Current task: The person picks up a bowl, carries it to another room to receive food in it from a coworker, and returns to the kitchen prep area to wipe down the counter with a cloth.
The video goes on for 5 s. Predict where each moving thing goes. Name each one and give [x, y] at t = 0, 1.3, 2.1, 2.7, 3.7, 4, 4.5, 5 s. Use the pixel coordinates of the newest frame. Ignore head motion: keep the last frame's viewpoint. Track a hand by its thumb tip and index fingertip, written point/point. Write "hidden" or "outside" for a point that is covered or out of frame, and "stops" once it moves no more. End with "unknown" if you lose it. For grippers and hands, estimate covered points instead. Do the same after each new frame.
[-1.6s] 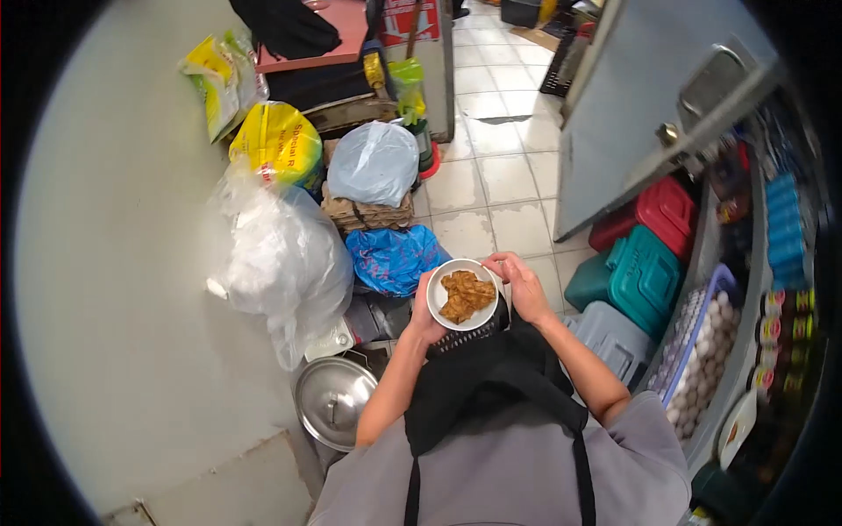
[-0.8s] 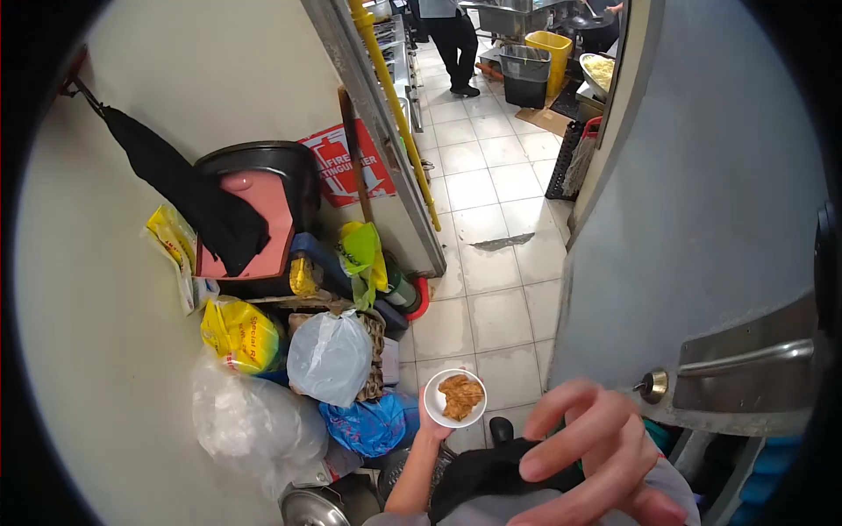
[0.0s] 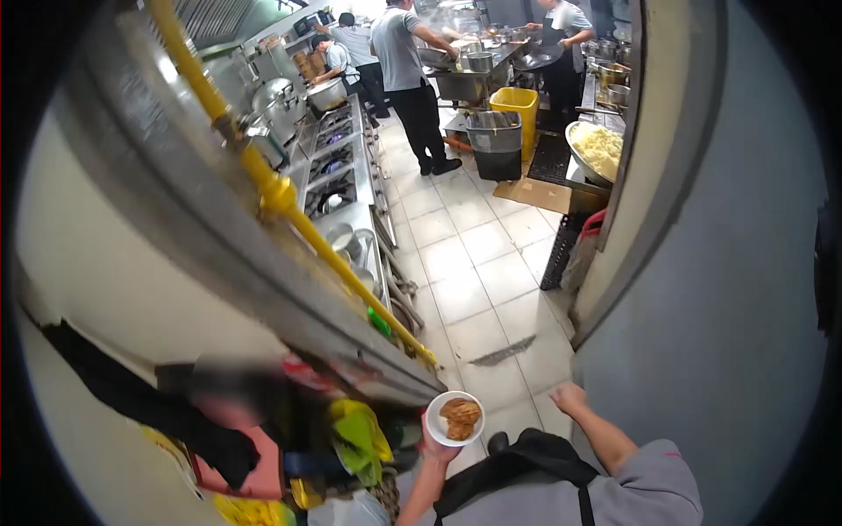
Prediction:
round white bowl of fried chicken: [455, 418] [384, 146] [357, 114] [359, 96] [363, 66] [351, 69] [373, 53] [381, 44]
left hand: [424, 411]/[456, 399] [368, 148]/[380, 143] [345, 116]/[352, 114] [350, 99]/[356, 97] [363, 67]/[370, 65] [346, 68]/[352, 69] [369, 54]/[374, 53] [377, 46]/[382, 45]
right hand: [548, 394]/[558, 397] [442, 86]/[442, 81] [383, 58]/[383, 54] [379, 80]/[380, 77] [391, 90]/[393, 92] [378, 84]/[380, 86] [398, 65]/[399, 65] [383, 42]/[386, 39]

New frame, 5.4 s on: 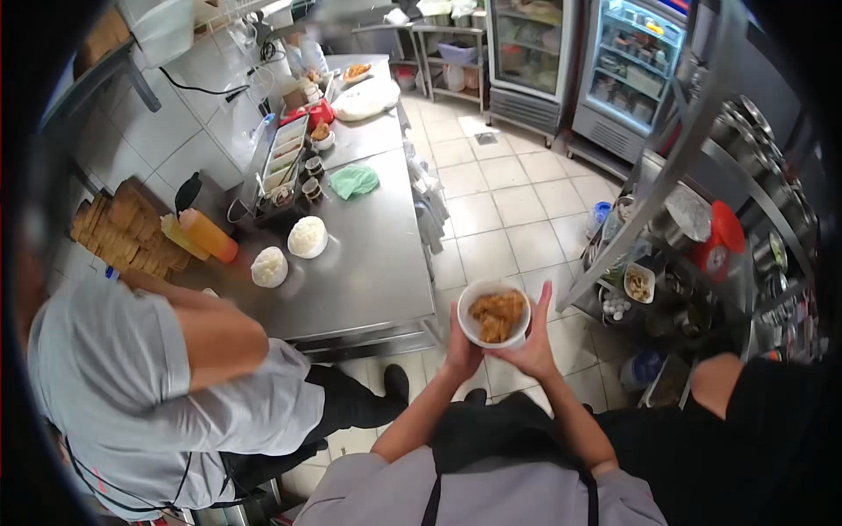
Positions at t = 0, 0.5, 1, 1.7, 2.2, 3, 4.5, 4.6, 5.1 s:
round white bowl of fried chicken: [493, 314] [437, 177] [365, 133] [330, 121] stops
green cleaning cloth: [353, 181] [353, 181] [353, 181] [353, 181] [350, 186] [370, 154] [403, 85] [389, 73] [386, 65]
left hand: [455, 305]/[488, 296] [411, 185]/[417, 184] [358, 143]/[353, 143] [342, 135]/[329, 151] [418, 131]/[410, 140] [426, 142]/[426, 145] [398, 63]/[391, 70] [386, 65]/[380, 73] [360, 76]/[360, 80]
right hand: [486, 353]/[550, 284] [444, 185]/[458, 138] [369, 131]/[373, 105] [340, 121]/[341, 106] [360, 162]/[344, 162] [370, 130]/[362, 134] [397, 70]/[396, 73] [387, 61]/[389, 65] [380, 53]/[384, 56]

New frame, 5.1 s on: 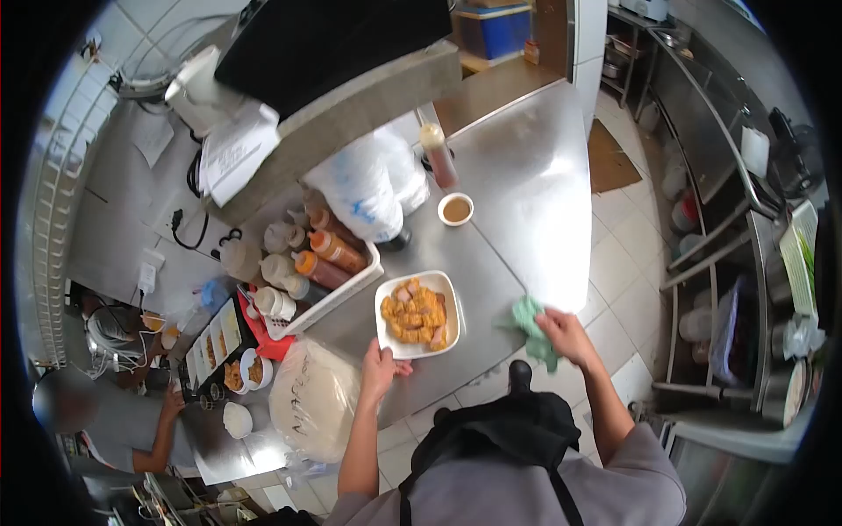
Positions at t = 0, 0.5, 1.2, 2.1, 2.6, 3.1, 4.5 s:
green cleaning cloth: [534, 330] [551, 353] [550, 307] [427, 354] [379, 386] [300, 459] [419, 390]
square white dish of golden fried pieces: [417, 314] [530, 225] [518, 159] stops
white bowl of rice: [178, 393] [178, 393] [178, 393] [178, 393] [178, 393] [292, 402] [398, 360]
left hand: [389, 346]/[396, 340] [505, 252]/[509, 249] [529, 227]/[512, 219] [448, 386]/[417, 341] [272, 499]/[270, 491] [237, 462]/[244, 437] [318, 376]/[354, 340]
right hand: [538, 319]/[539, 328] [559, 345]/[547, 349] [565, 304]/[554, 293] [431, 326]/[415, 329] [358, 400]/[339, 373] [284, 469]/[282, 456] [422, 393]/[417, 365]

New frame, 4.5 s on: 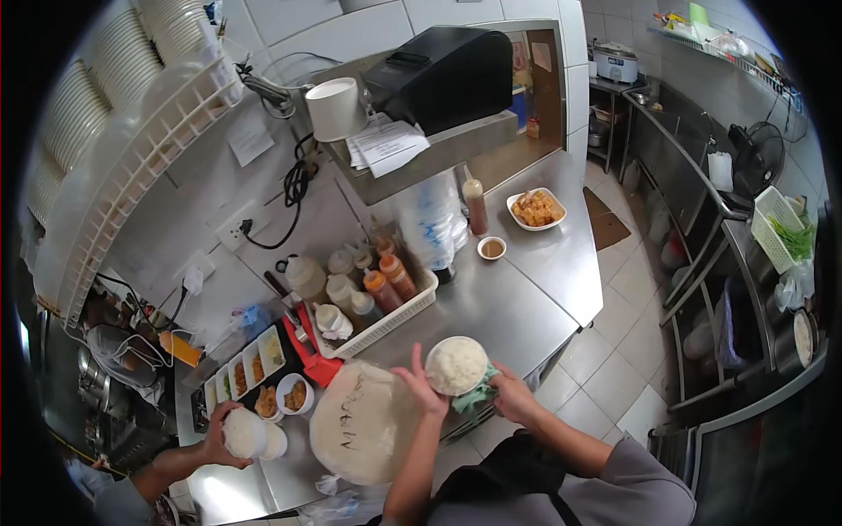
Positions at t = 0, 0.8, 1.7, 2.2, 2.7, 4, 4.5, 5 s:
green cleaning cloth: [476, 392] [544, 330] [537, 362] [539, 383] [482, 392] [268, 457] [277, 466] [281, 473]
white bowl of rice: [457, 366] [535, 292] stops
left hand: [390, 371]/[419, 345] [505, 325]/[491, 313] [532, 366]/[528, 356] [497, 381]/[508, 388] [474, 396]/[480, 384] [221, 489]/[222, 485] [278, 472]/[271, 461] [284, 479]/[279, 476]
right hand: [487, 382]/[479, 361] [560, 327]/[559, 310] [551, 358]/[543, 351] [548, 381]/[538, 375] [489, 398]/[474, 385] [275, 468]/[267, 464] [249, 454]/[247, 449] [329, 336]/[353, 315]

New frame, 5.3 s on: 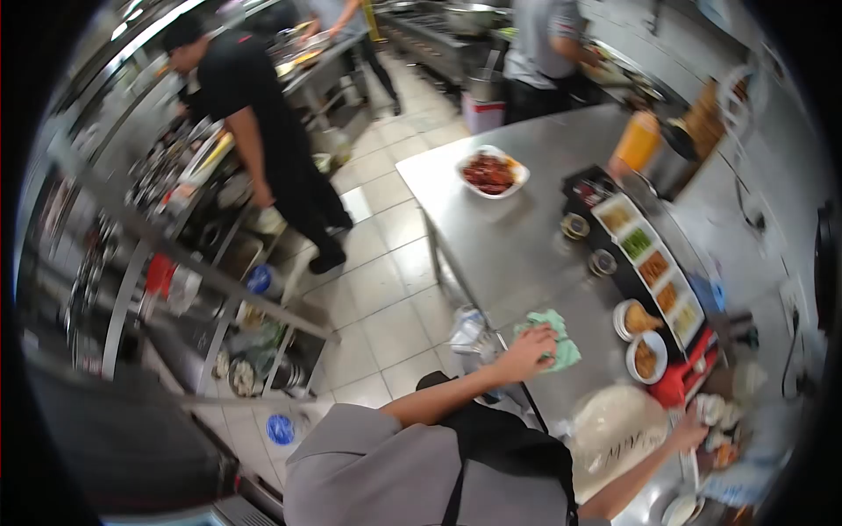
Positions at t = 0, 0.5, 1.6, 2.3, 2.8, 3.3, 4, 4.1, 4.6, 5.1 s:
green cleaning cloth: [549, 341] [547, 341] [557, 309] [557, 309] [557, 309] [557, 309] [516, 304] [540, 298] [553, 299] [556, 299]
small bottle wrapped in white paper: [707, 410] [722, 410] [506, 159] [706, 339] [706, 409] [705, 402] [702, 388] stops
left hand: [551, 362]/[550, 353] [549, 359]/[548, 351] [402, 256]/[409, 250] [492, 286]/[499, 282] [482, 308]/[490, 304] [464, 300]/[470, 297] [504, 290]/[516, 273] [492, 262]/[498, 247] [463, 195]/[460, 191] [460, 229]/[461, 231]
right hand: [694, 403]/[703, 424] [721, 391]/[740, 414] [514, 170]/[522, 166] [688, 333]/[711, 345] [701, 398]/[711, 417] [559, 315]/[565, 306] [527, 277]/[530, 274] [556, 274]/[558, 273] [543, 310]/[547, 302] [544, 307]/[547, 307]

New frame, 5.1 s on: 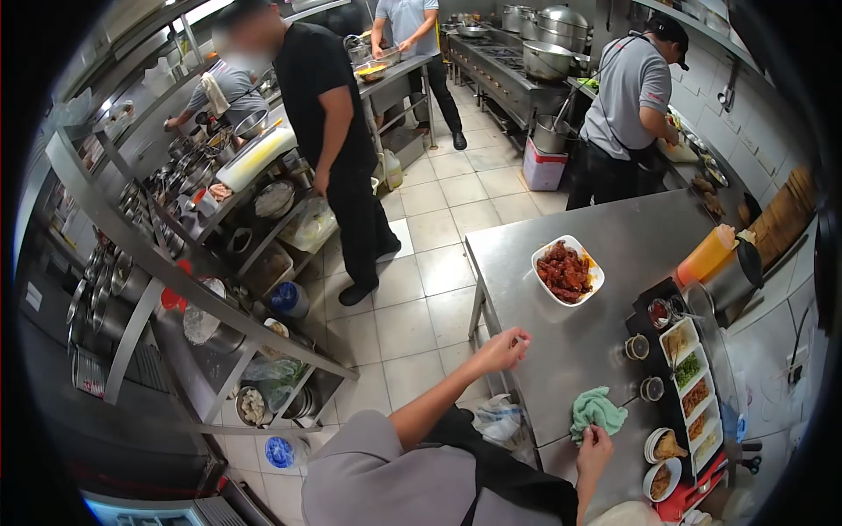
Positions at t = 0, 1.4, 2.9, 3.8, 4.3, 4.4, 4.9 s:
green cleaning cloth: [597, 413] [583, 415] [581, 415] [570, 409] [574, 410] [573, 410] [592, 413]
left hand: [528, 342]/[527, 341] [548, 428]/[554, 408] [538, 431]/[552, 406] [536, 431]/[549, 395] [543, 428]/[547, 405] [543, 426]/[547, 403] [536, 262]/[525, 254]
right hand: [589, 431]/[591, 431] [532, 442]/[567, 423] [533, 444]/[560, 423] [527, 436]/[552, 414] [536, 437]/[559, 417] [537, 436]/[560, 416] [621, 424]/[621, 417]

